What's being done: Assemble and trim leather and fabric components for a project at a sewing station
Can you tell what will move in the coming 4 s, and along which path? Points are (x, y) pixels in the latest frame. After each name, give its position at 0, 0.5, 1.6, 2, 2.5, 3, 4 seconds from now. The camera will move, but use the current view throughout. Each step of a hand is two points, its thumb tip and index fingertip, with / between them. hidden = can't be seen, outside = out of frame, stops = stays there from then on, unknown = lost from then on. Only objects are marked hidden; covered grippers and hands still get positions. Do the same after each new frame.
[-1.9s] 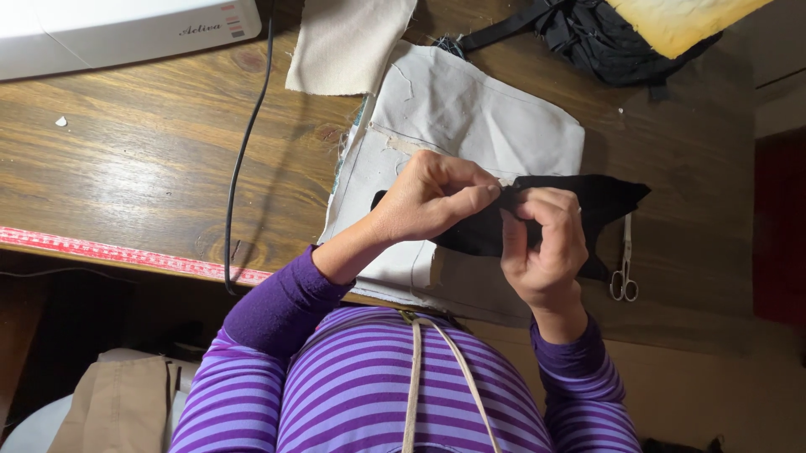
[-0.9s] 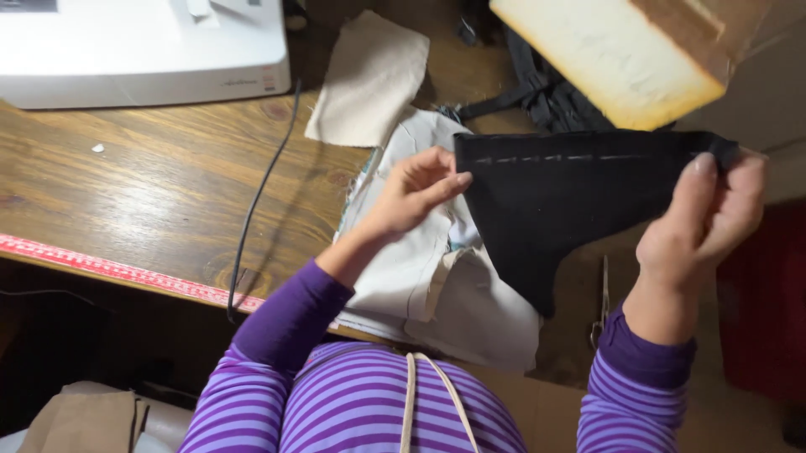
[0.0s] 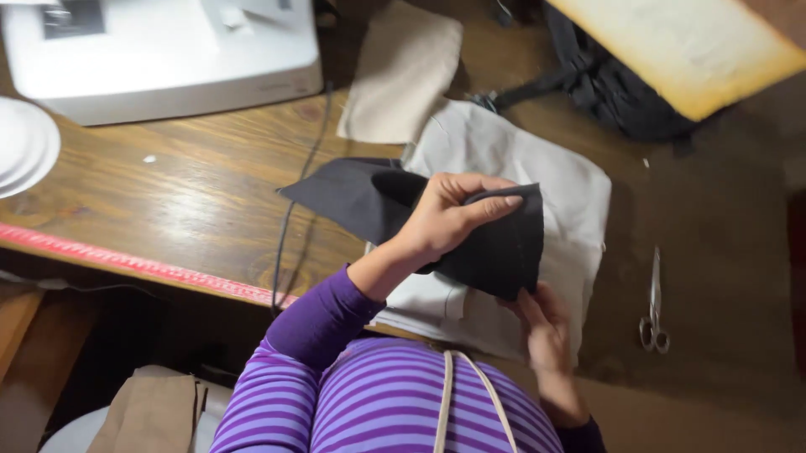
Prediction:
black fabric panel: (422, 220) (432, 212) (448, 209) (447, 221) (443, 225) (449, 226) (498, 276)
metal scissors: (655, 308) (655, 308) (635, 354) (582, 301) (586, 300) (620, 310) (711, 278)
left hand: (519, 204)/(520, 194) (557, 236)/(557, 230) (569, 273)/(573, 268) (561, 278)/(566, 273) (553, 286)/(559, 280) (562, 279)/(563, 276) (483, 265)/(451, 255)
right hand: (525, 293)/(520, 289) (631, 331)/(636, 322) (617, 380)/(621, 361) (560, 355)/(593, 307) (568, 341)/(602, 308) (592, 329)/(631, 318) (605, 276)/(653, 280)

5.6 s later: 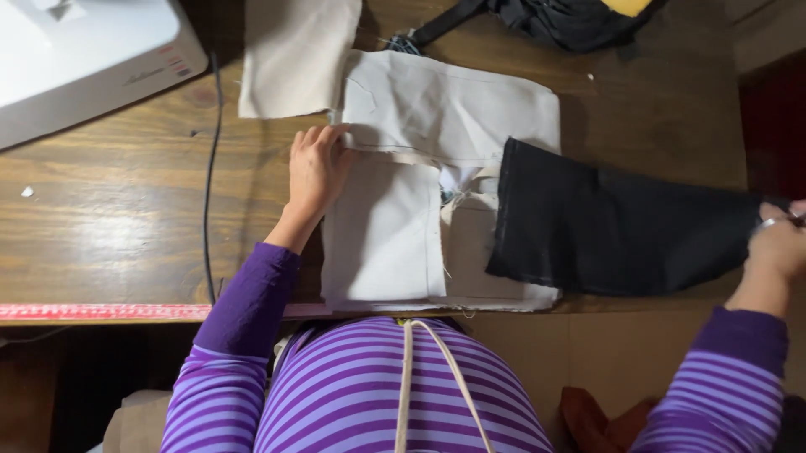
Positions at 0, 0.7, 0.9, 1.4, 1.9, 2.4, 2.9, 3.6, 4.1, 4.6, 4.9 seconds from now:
black fabric panel: (617, 229) (670, 217) outside stops
metal scissors: (783, 220) (786, 188) (750, 154) (612, 147) (634, 167) stops
white canvas bag with patterned panel: (441, 180) (423, 177) (418, 172) (422, 172) (419, 174) (413, 164) (467, 135) (437, 223) (435, 228) (450, 212) (466, 198)
left hand: (348, 153)/(347, 128) (312, 135)/(316, 119) (309, 140)/(313, 124) (316, 131)/(315, 120) (330, 70)/(329, 73) outside outside (601, 101)/(601, 109) (571, 126)/(605, 153) (588, 130)/(598, 110) (596, 148)/(607, 157)
right hand: (768, 200)/(791, 203) (772, 195)/(779, 188) (715, 180)/(740, 170) (629, 169)/(619, 150) (503, 152)/(502, 130) (535, 65)/(538, 40) (706, 203)/(653, 121) (534, 263)/(533, 282) (496, 295)/(518, 289) (571, 250)/(572, 253) (632, 198)/(628, 200)

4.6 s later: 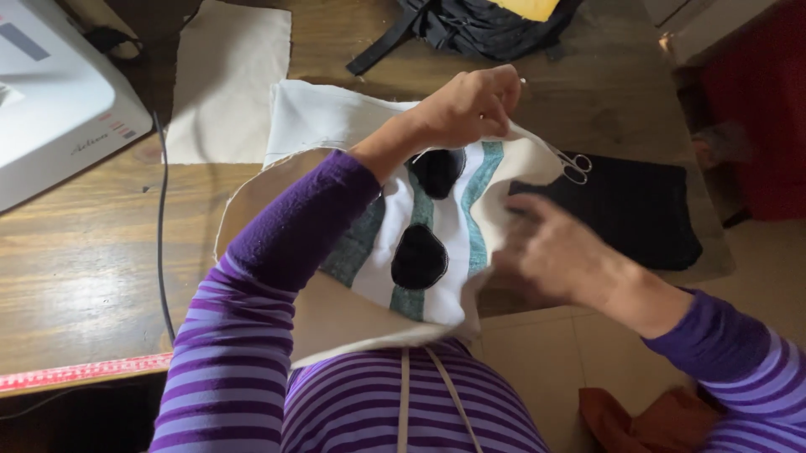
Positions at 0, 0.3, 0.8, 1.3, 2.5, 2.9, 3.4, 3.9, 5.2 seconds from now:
white canvas bag with patterned panel: (403, 226) (417, 211) (414, 220) (413, 221) (406, 229) (375, 221) (341, 236) (342, 236) (312, 221)
left hand: (509, 132)/(513, 113) (522, 147)/(533, 154) (499, 179)/(516, 173) (499, 190)/(522, 187) (509, 211)/(519, 172) (407, 199)/(419, 174) (360, 227)/(373, 209) (344, 224)/(359, 215) (426, 210)/(430, 202)
right hand: (512, 245)/(515, 248) (562, 188)/(559, 190) (576, 197)/(576, 196) (514, 208)/(521, 206) (502, 208)/(522, 190) (524, 212)/(534, 176) (439, 249)/(457, 174) (482, 216)/(496, 200) (563, 182)/(567, 169)

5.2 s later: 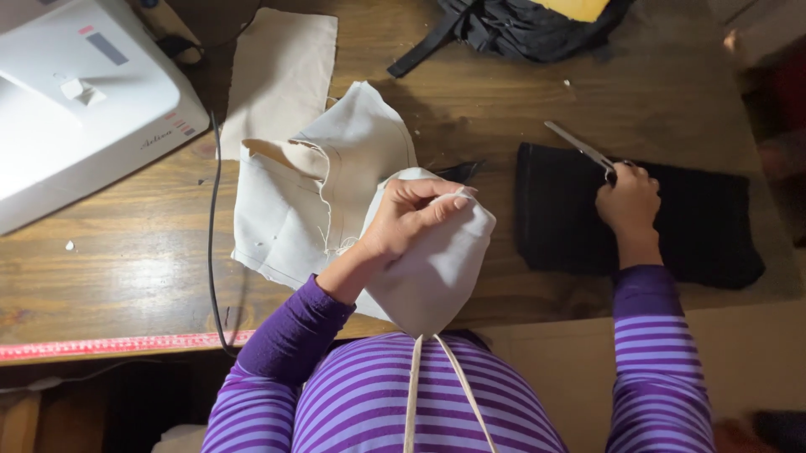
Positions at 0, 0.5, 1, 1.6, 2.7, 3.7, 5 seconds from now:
metal scissors: (597, 157) (585, 151) (502, 193) (485, 222) (500, 240) (558, 112) (544, 101)
white canvas bag with patterned panel: (353, 208) (342, 213) (341, 213) (333, 214) (350, 208) (346, 217) (364, 192)
left hand: (465, 202)/(469, 195) (447, 197)/(460, 196) (450, 200)/(462, 198) (449, 223)/(459, 210) (465, 235)/(471, 231) (403, 301)/(379, 270) (204, 250)/(191, 219)
right hand: (610, 185)/(616, 171) (598, 168)/(604, 171) (546, 242)/(498, 205) (482, 268)/(502, 225) (490, 271)/(519, 249) (578, 129)/(568, 113) (536, 101)/(539, 101)

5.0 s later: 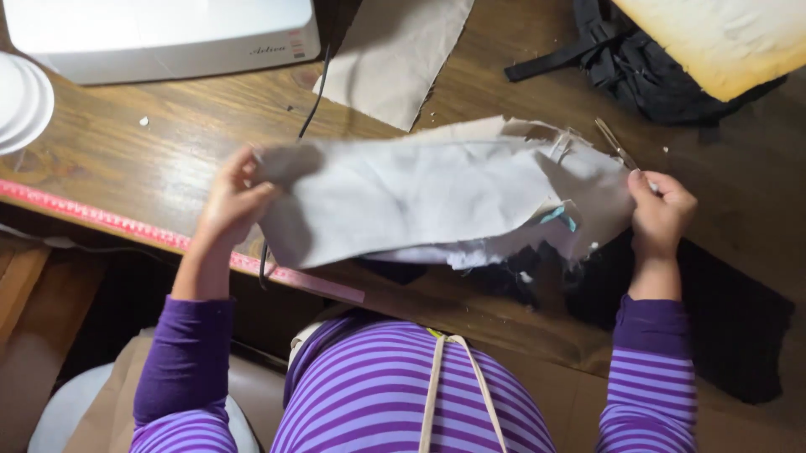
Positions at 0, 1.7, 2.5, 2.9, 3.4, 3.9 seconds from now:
white canvas bag with patterned panel: (441, 195) (399, 141) (433, 158) (423, 170) (426, 164) (278, 122)
left hand: (274, 194)/(274, 160) (538, 395)/(503, 367) (379, 275)/(411, 255) (409, 271)/(418, 232) (436, 293)/(437, 223) (537, 282)/(541, 287)

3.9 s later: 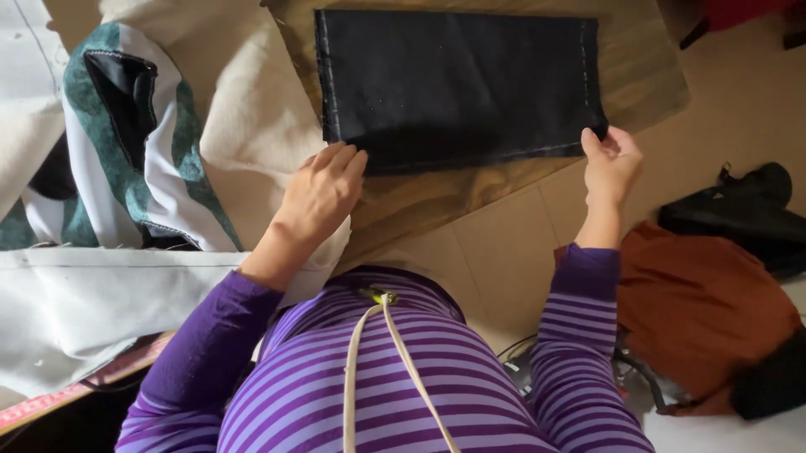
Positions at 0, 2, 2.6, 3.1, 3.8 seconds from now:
black fabric panel: (460, 88) outside (121, 205) (60, 219) (129, 252)
left hand: (352, 170)/(357, 173) outside outside outside (59, 446)/(58, 409)
right hand: (589, 130)/(607, 125) outside (335, 125)/(339, 115) (327, 230)/(336, 202) (391, 278)/(382, 274)

